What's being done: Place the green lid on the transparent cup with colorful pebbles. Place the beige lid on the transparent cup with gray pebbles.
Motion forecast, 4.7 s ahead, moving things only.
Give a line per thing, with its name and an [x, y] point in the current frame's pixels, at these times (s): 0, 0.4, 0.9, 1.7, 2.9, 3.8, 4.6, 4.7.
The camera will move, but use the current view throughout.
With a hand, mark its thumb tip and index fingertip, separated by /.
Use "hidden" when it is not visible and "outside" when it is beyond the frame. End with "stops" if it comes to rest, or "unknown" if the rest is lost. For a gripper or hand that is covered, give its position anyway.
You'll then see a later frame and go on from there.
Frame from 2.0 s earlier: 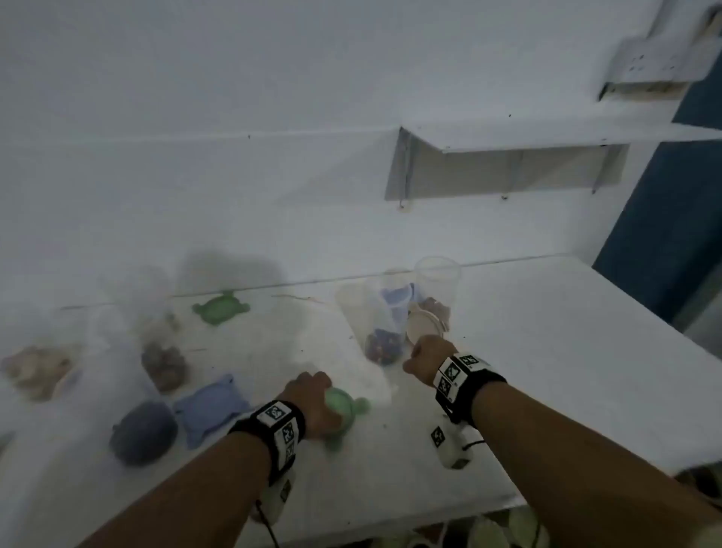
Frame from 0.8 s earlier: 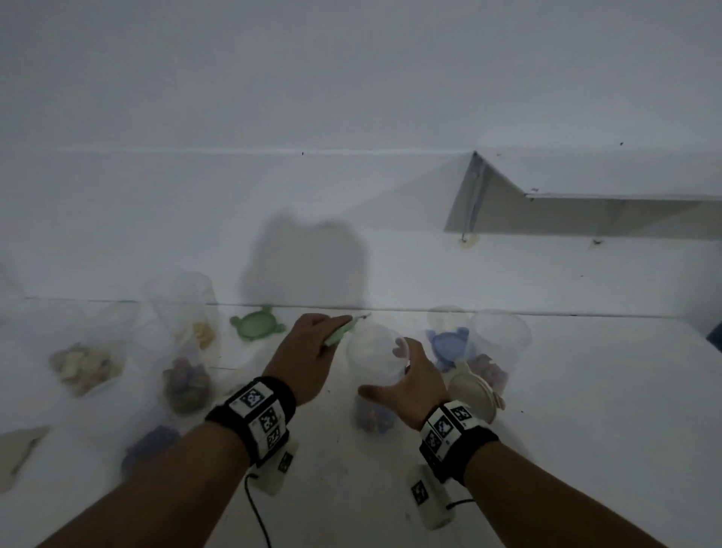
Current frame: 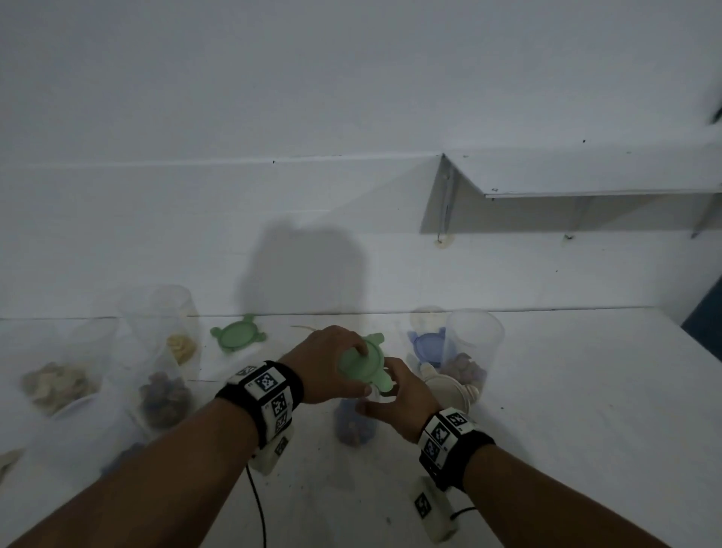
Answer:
round green lid: [365, 362] [360, 361] [352, 362] [350, 360] [362, 369] [329, 325] stops
transparent cup with colorful pebbles: [358, 404] [355, 403] [350, 402] [350, 402] [360, 406] [333, 362] stops
round beige lid: [448, 393] [448, 393] [448, 393] [448, 393] hidden [419, 416] [567, 355] [563, 340]
left hand: [369, 393]/[365, 353] [369, 394]/[353, 332] [336, 353]/[337, 355] [322, 393]/[321, 333] [379, 409]/[342, 349] [353, 348]/[309, 306] [503, 357]/[454, 317] [501, 361]/[453, 321]
right hand: [356, 407]/[371, 366] [369, 412]/[374, 364] [362, 345]/[370, 350] [393, 370]/[396, 360] [411, 351]/[382, 357] [409, 441]/[448, 412] [538, 393]/[548, 333] [533, 378]/[544, 326]

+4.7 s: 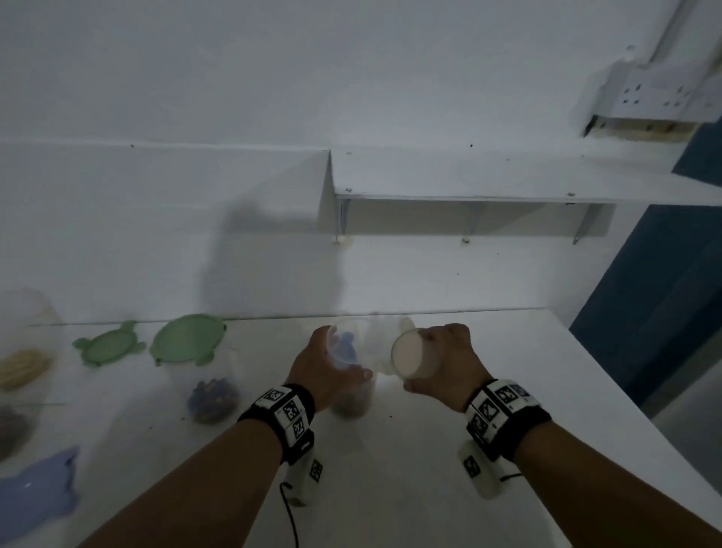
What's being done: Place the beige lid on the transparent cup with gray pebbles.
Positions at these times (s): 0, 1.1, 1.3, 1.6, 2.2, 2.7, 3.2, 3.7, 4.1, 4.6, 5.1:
round beige lid: [412, 354] [282, 373] [280, 374] [281, 383] [271, 380] [278, 377] [287, 376] stops
transparent cup with gray pebbles: [352, 368] [287, 423] [286, 424] [283, 430] [280, 425] [283, 420] stops
left hand: [373, 372]/[336, 328] [309, 422]/[289, 380] [309, 423]/[292, 381] [309, 421]/[294, 381] [272, 428]/[267, 376] [228, 401]/[237, 346] [270, 391]/[272, 351] [274, 374]/[263, 337] [240, 372]/[238, 353] [252, 392]/[260, 377] [282, 421]/[266, 383]
right hand: [404, 389]/[422, 333] [312, 385]/[295, 377] [319, 391]/[297, 379] [310, 402]/[285, 380] [268, 424]/[267, 373] [296, 391]/[293, 353] [308, 403]/[296, 355] [307, 410]/[303, 363] [328, 373]/[335, 346] [321, 372]/[311, 369] [352, 365]/[350, 367]

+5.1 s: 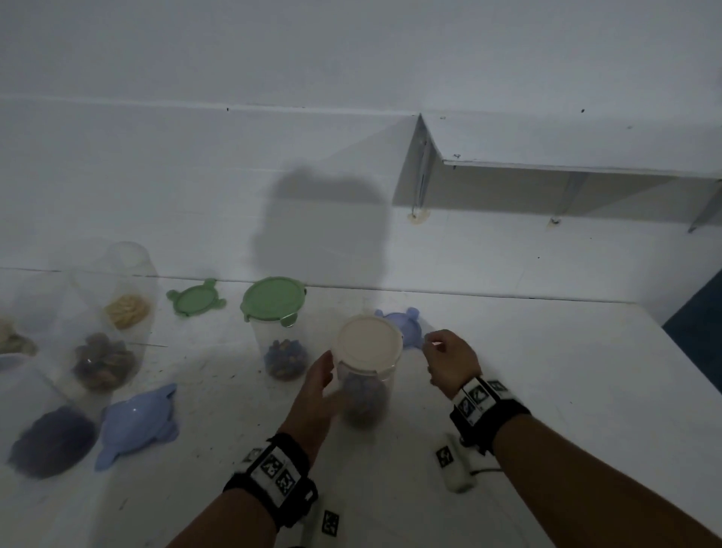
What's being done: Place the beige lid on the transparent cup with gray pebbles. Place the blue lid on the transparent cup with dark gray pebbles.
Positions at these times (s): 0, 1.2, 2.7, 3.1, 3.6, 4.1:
round beige lid: [368, 343] [335, 309] [326, 309] stops
transparent cup with gray pebbles: [364, 384] [337, 343] [307, 351] stops
round blue lid: [405, 328] [403, 338] hidden outside outside outside
transparent cup with dark gray pebbles: [34, 416] [34, 416] [92, 448] [152, 471] stops
left hand: [361, 386]/[344, 348] [344, 362]/[315, 352] [78, 490]/[85, 400] [164, 480]/[171, 398] [124, 451]/[155, 396] [124, 402]/[124, 423]
right hand: [427, 340]/[423, 342] [422, 345]/[430, 343] [77, 408]/[69, 405] [176, 458]/[162, 448] [172, 453]/[162, 440] [149, 439]/[160, 427]

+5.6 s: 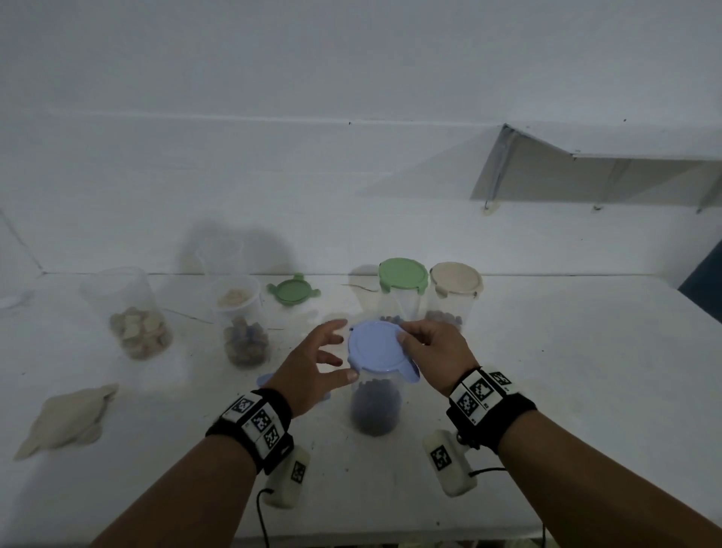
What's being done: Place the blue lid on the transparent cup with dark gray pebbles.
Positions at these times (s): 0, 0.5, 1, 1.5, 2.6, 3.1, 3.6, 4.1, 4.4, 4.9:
left hand: [359, 375]/[348, 324] [354, 352]/[354, 358] [353, 351]/[350, 358] [362, 384]/[341, 344] [366, 367]/[363, 344] [342, 347]/[350, 357] unknown
right hand: [401, 331]/[396, 324] [402, 332]/[391, 330] [399, 332]/[388, 331] [399, 333]/[386, 329] [419, 359]/[405, 352] [421, 359]/[406, 355] [412, 361]/[397, 356] [420, 352]/[408, 353] [411, 340]/[406, 353] [394, 337]/[399, 333]

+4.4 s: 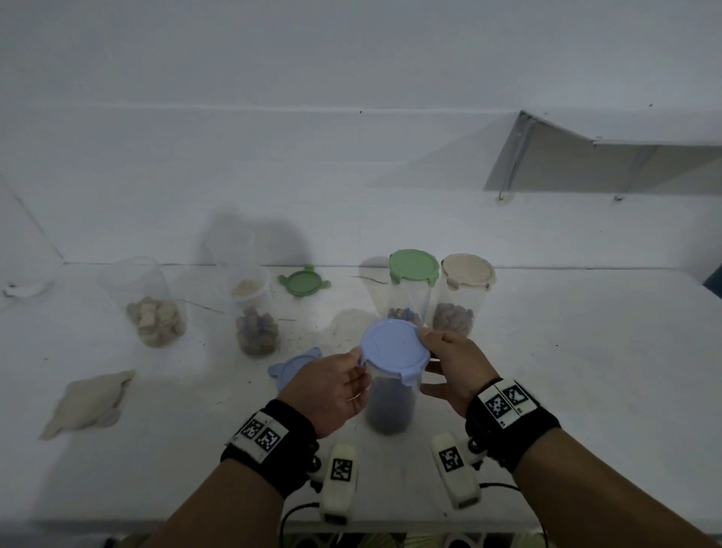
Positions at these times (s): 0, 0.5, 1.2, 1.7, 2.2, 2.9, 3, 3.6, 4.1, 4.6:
round blue lid: [395, 346] [394, 346] [389, 350] [389, 349] [383, 356] [398, 344] [394, 345] [404, 349] stops
left hand: [361, 353]/[366, 363] [361, 357]/[365, 364] [359, 357]/[364, 361] [361, 362]/[365, 363] [363, 368]/[367, 359] [410, 393]/[386, 355] [398, 395]/[385, 359] [379, 322]/[371, 341] [380, 322]/[376, 344] [376, 332]/[374, 346]
right hand: [421, 332]/[415, 345] [403, 328]/[409, 324] [364, 352]/[368, 319] [371, 347]/[369, 320] [372, 346]/[368, 315] [380, 377]/[379, 366] [381, 375]/[376, 354] [427, 343]/[446, 370] [409, 387]/[400, 360] [411, 386]/[400, 367]

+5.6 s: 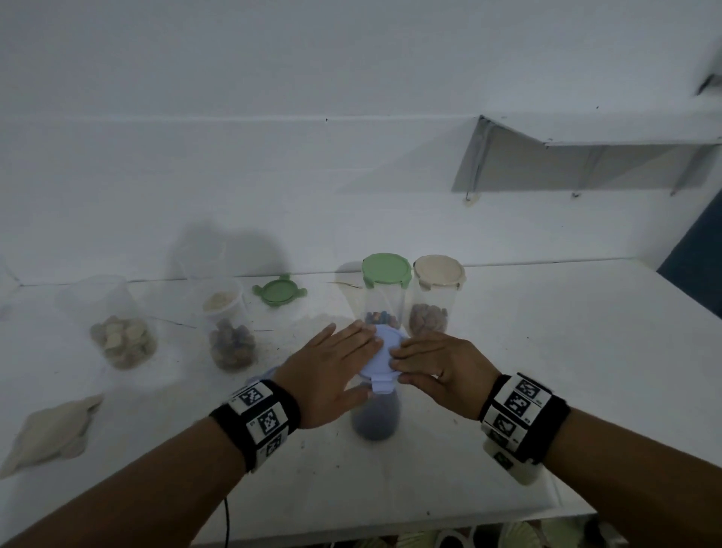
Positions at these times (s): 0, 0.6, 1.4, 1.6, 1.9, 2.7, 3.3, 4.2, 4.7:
round blue lid: [382, 351] [382, 352] [388, 349] [386, 348] [383, 349] [365, 323] [369, 337] [376, 344] [380, 342]
left hand: [371, 388]/[373, 339] [374, 385]/[375, 344] [397, 377]/[396, 324] [400, 383]/[394, 325] [399, 374]/[392, 324] [360, 338]/[354, 313] [347, 324]/[350, 315] stops
right hand: [402, 376]/[394, 362] [400, 380]/[393, 363] [406, 365]/[401, 369] [402, 380]/[418, 354] [395, 377]/[384, 318] [387, 330]/[375, 310] [393, 366]/[378, 335] [407, 363]/[388, 338] [416, 360]/[392, 340]

